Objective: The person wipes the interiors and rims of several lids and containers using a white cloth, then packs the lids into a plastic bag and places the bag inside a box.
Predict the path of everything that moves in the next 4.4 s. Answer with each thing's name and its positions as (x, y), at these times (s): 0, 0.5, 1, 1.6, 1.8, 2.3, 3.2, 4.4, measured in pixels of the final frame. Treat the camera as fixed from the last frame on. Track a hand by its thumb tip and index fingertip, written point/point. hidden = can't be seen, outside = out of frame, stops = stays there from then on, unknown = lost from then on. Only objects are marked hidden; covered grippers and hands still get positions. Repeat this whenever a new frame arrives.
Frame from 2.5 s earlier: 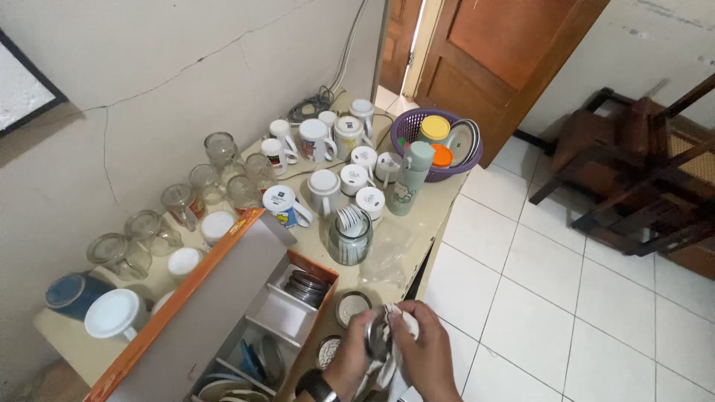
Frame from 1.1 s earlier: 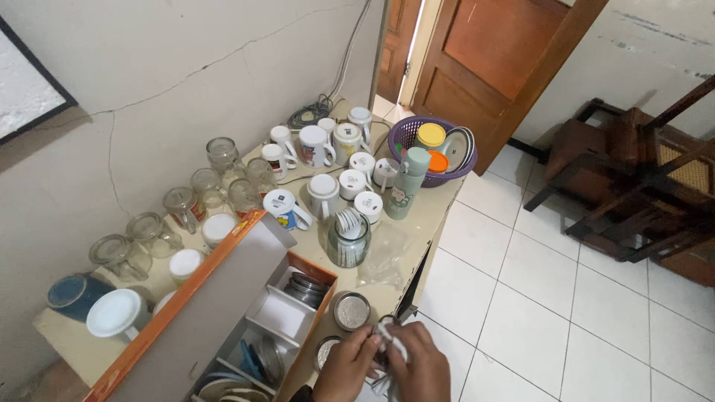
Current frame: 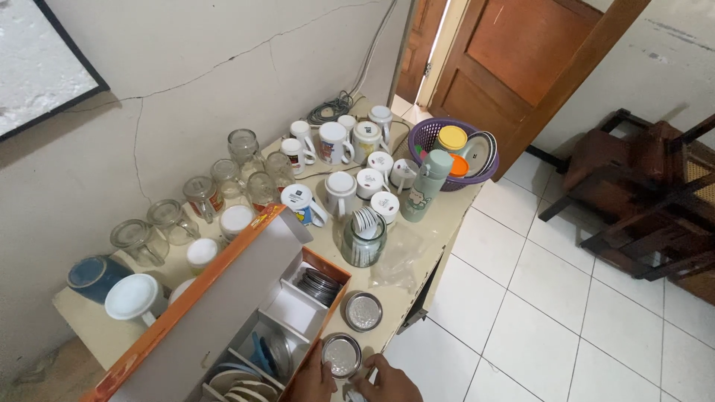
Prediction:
white cloth: (355, 390) (384, 376) (395, 369) (406, 356) (411, 346) (389, 364) (419, 338) (357, 389)
round metal lid: (362, 310) (362, 310) (370, 309) (384, 330) (390, 335) (387, 321) (412, 335) (342, 354)
left hand: (331, 358)/(318, 332) (357, 364)/(347, 337) (371, 333)/(368, 286) (371, 304)/(395, 317) (380, 304)/(404, 320) (368, 295)/(401, 304) (400, 334)/(405, 319) (335, 377)/(319, 352)
right hand: (356, 381)/(369, 367) (387, 350)/(392, 356) (405, 340)/(408, 342) (406, 332)/(409, 321) (406, 322)/(412, 316) (387, 362)/(389, 350) (417, 332)/(424, 327) (359, 365)/(363, 374)

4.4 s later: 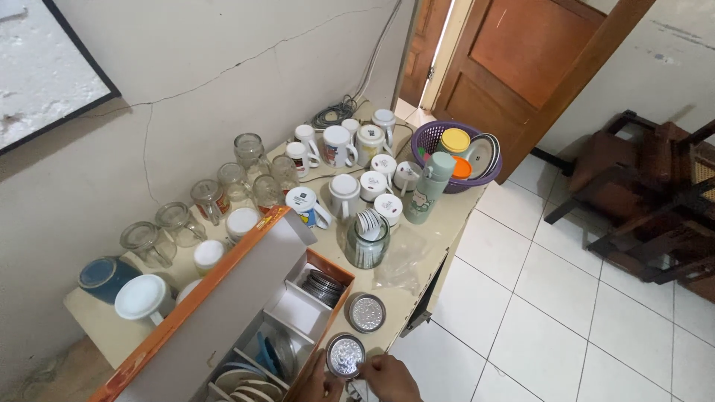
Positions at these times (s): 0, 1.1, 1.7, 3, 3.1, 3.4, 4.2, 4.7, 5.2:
white cloth: (360, 390) (405, 370) (409, 344) (407, 367) (404, 372) (413, 378) (390, 386) (395, 386) (407, 365)
round metal lid: (365, 313) (383, 312) (400, 336) (405, 337) (401, 341) (357, 364) (346, 353) (351, 353) (357, 352)
left hand: (338, 378)/(323, 353) (390, 331)/(379, 290) (386, 313)/(413, 321) (386, 337)/(398, 338) (380, 342)/(388, 343) (343, 356)/(343, 351) (347, 367)/(325, 334) (356, 383)/(327, 337) (372, 337)/(374, 326)
right hand: (362, 366)/(366, 375) (423, 344)/(419, 348) (402, 342)/(405, 332) (400, 358)/(403, 349) (398, 366)/(401, 354) (416, 352)/(425, 356) (395, 370)/(405, 377) (395, 371)/(405, 380) (411, 370)/(410, 344)

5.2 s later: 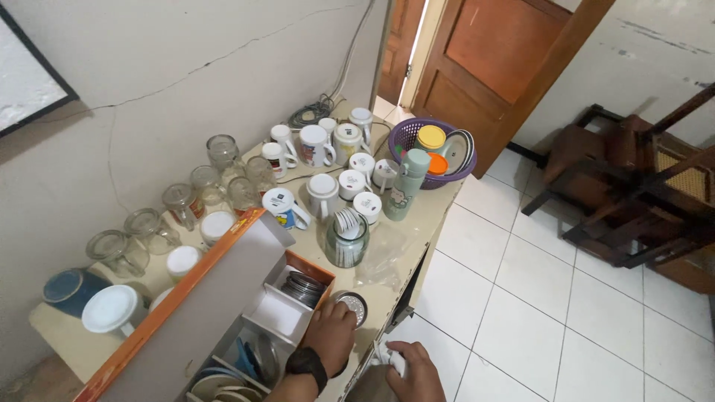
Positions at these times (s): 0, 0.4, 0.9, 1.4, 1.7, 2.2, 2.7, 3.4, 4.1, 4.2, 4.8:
white cloth: (387, 364) (393, 360) (395, 339) (398, 358) (382, 344) (367, 339) (379, 382) (353, 393) (352, 390) (358, 383) (388, 366)
round metal lid: (350, 308) (353, 308) (384, 330) (363, 317) (371, 338) (362, 341) (340, 342) (336, 358) stops
left hand: (351, 339)/(352, 326) (356, 324)/(356, 319) (370, 323)/(379, 315) (345, 296)/(355, 289) (371, 300)/(379, 307) (352, 311)/(390, 304) (329, 324)/(345, 311) (324, 346)/(321, 327) (336, 355)/(319, 336) (348, 354)/(334, 320) (359, 330)/(360, 286)
right hand: (391, 369)/(390, 343) (394, 358)/(399, 336) (390, 318)/(394, 296) (406, 334)/(408, 327) (373, 346)/(375, 336) (364, 348)/(362, 331) (372, 344)/(380, 372) (359, 364)/(363, 368) (356, 360)/(364, 365) (367, 350)/(369, 359) (392, 337)/(392, 343)

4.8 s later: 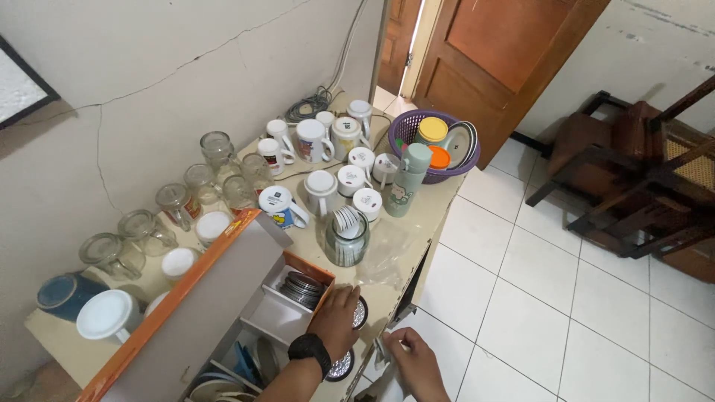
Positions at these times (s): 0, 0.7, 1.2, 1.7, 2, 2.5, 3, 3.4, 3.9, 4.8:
white cloth: (385, 369) (371, 365) (378, 361) (394, 360) (382, 358) (385, 380) (367, 395) (368, 389) (380, 382) (396, 363)
round metal lid: (355, 312) (359, 340) (351, 335) (368, 349) (372, 343) (330, 360) stops
round metal lid: hidden (342, 314) (342, 314) (342, 314) (342, 314) (342, 314) (342, 314) (342, 314) (348, 313) (381, 349)
left hand: (355, 333)/(356, 288) (344, 310)/(371, 309) (331, 311)/(364, 309) (354, 329)/(373, 333) (362, 336)/(373, 339) (320, 348)/(318, 341) (318, 367)/(306, 345) (342, 363)/(335, 329) (347, 333)/(350, 293) (367, 319)/(392, 329)
right hand: (389, 339)/(389, 345) (366, 325)/(370, 314) (377, 344)/(379, 334) (392, 347)/(397, 332) (374, 350)/(372, 335) (383, 350)/(392, 360) (362, 371)/(375, 388) (366, 362)/(376, 372) (378, 352)/(384, 363) (397, 327)/(399, 322)

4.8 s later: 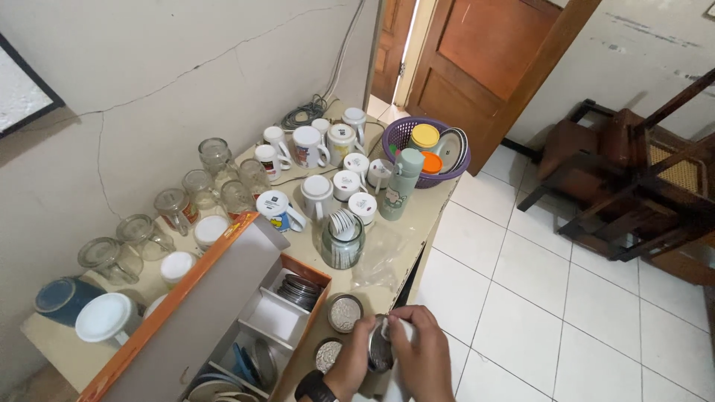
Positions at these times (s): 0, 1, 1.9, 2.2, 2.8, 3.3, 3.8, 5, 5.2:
white cloth: (394, 357) (395, 339) (385, 372) (388, 380) (377, 389) (384, 379) (387, 378) (429, 379) (438, 372)
round metal lid: (380, 344) (383, 343) (337, 361) (323, 362) (327, 358) (336, 364) stops
round metal lid: (345, 313) (345, 313) (345, 313) (345, 313) (345, 313) (345, 313) (354, 311) (423, 359) (416, 343)
left hand: (366, 315)/(390, 325) (368, 333)/(380, 332) (327, 346)/(327, 332) (316, 357)/(316, 337) (329, 367)/(307, 339) (358, 335)/(362, 288) (351, 332)/(356, 291) (417, 380)/(426, 315) (418, 350)/(403, 315)
right hand: (395, 322)/(397, 318) (397, 343)/(400, 327) (385, 333)/(391, 338) (389, 347)/(396, 365) (375, 359)/(385, 374) (380, 352)/(386, 362) (388, 354)/(393, 364) (426, 335)/(425, 323) (450, 326)/(452, 321)

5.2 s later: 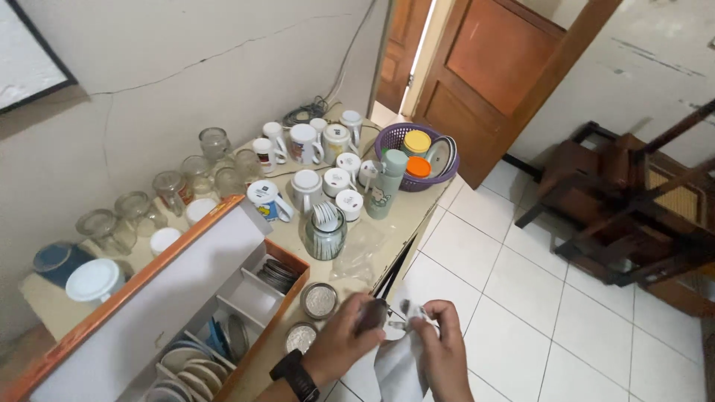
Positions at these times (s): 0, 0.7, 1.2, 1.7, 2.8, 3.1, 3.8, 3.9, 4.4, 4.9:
white cloth: (401, 360) (360, 323) (364, 316) (336, 328) (320, 376) (319, 375) (363, 347) (364, 347) (360, 330) (353, 331)
round metal lid: (371, 317) (345, 315) (330, 276) (333, 283) (300, 333) (296, 311) stops
round metal lid: (320, 300) (320, 300) (320, 300) (320, 300) (320, 300) (320, 300) (330, 303) (330, 302) (346, 308) (343, 311)
left hand: (381, 334)/(373, 303) (335, 293)/(361, 295) (343, 281)/(344, 288) (328, 293)/(334, 293) (301, 352)/(296, 331) (311, 341)/(315, 323) (324, 320)/(335, 281) (323, 320)/(335, 280) (338, 287)/(367, 287) (329, 287)/(359, 298)
right hand: (417, 318)/(420, 314) (353, 314)/(356, 305) (361, 302)/(367, 298) (330, 323)/(332, 312) (324, 358)/(327, 364) (328, 354)/(331, 361) (365, 344)/(370, 336) (365, 343)/(370, 335) (368, 304)/(372, 298) (346, 323)/(354, 319)

